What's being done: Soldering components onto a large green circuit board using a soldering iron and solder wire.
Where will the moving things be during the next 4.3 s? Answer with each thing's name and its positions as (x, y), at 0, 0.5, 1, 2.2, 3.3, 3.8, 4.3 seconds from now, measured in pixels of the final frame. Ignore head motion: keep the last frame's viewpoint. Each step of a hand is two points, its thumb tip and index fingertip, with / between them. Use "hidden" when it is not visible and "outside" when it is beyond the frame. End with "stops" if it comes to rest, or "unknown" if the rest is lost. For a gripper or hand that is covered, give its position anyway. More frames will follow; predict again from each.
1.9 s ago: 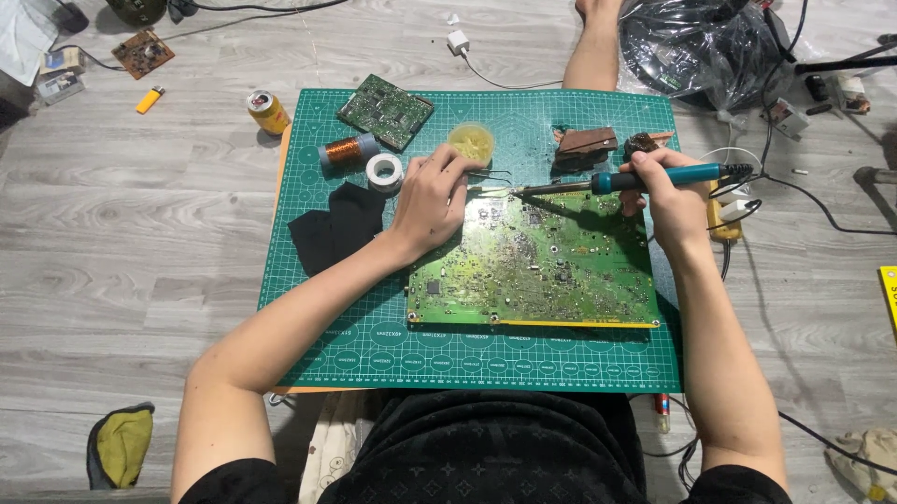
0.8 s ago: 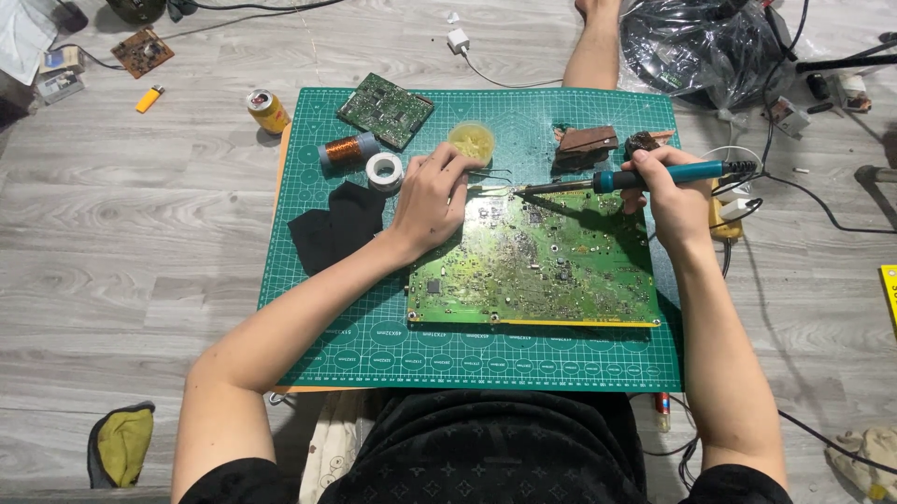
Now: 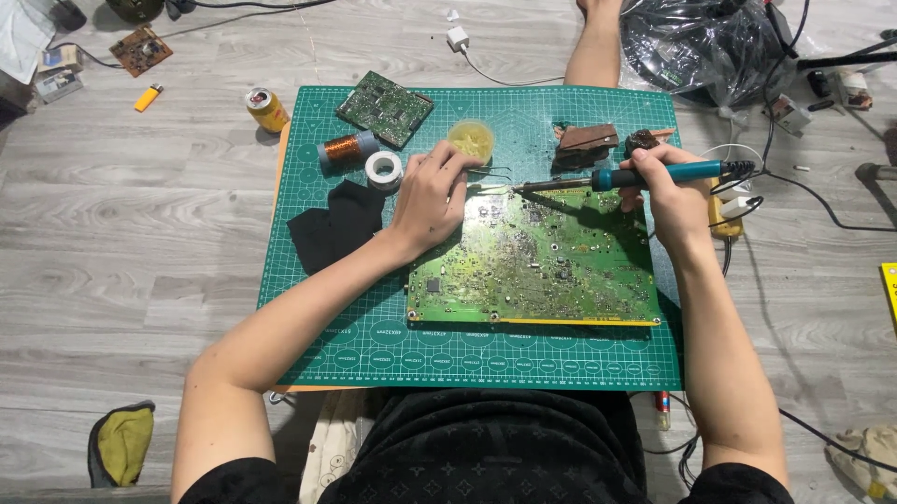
curved metal tweezers: (481, 178) (481, 177) (481, 177) (478, 185) (475, 194) stops
left hand: (461, 172)/(484, 165) (462, 174)/(485, 165) (461, 175)/(485, 165) (457, 179)/(474, 179) (453, 191)/(475, 182) stops

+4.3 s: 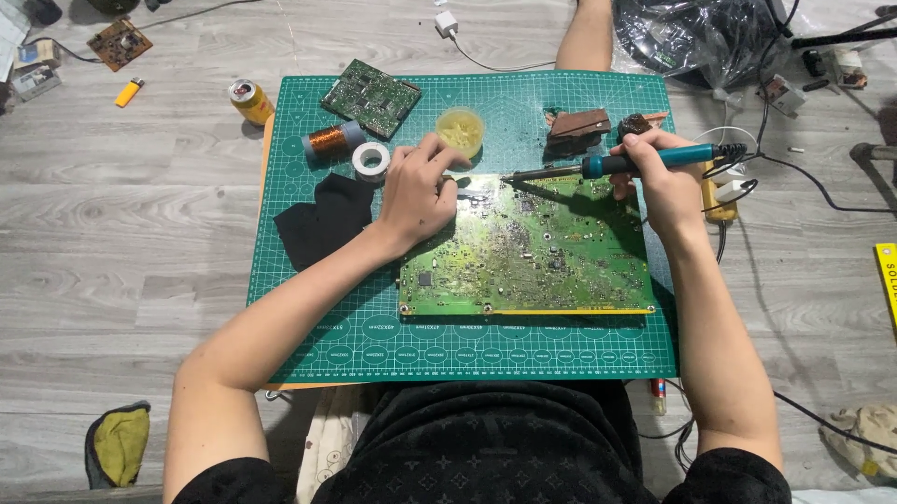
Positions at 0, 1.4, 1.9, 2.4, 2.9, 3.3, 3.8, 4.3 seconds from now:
left hand: (442, 183)/(467, 169) (447, 191)/(465, 171) stops

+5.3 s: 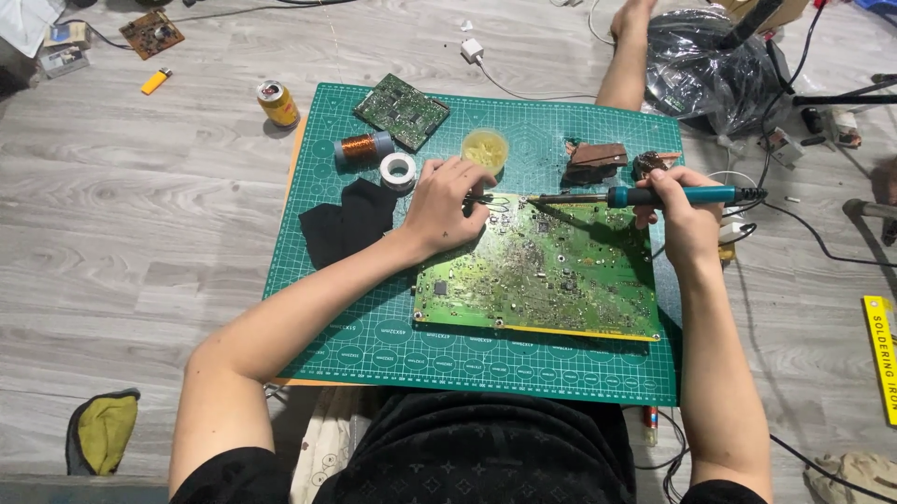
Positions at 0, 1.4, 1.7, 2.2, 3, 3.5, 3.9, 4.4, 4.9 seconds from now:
left hand: (477, 204)/(495, 185) (477, 204)/(494, 186) (480, 206)/(490, 189) (479, 203)/(490, 186) (481, 201)/(491, 179) (481, 198)/(492, 173) (478, 192)/(482, 152) (480, 192)/(488, 158) (479, 193)/(489, 164)

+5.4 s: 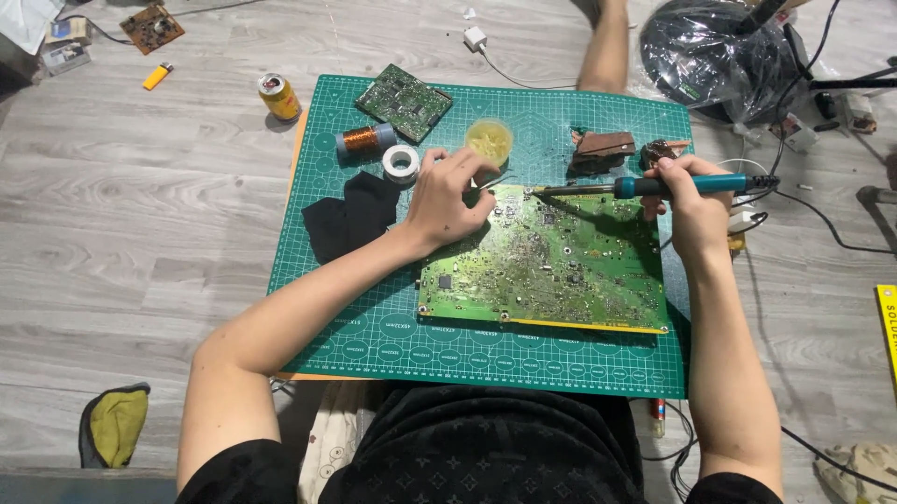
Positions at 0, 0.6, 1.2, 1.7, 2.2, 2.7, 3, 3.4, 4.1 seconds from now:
left hand: (485, 192)/(501, 172) (486, 191)/(494, 180) (484, 196)/(495, 179) (485, 195)/(493, 182) (481, 195)/(492, 184) (477, 196)/(489, 186) (475, 196)/(482, 188) stops

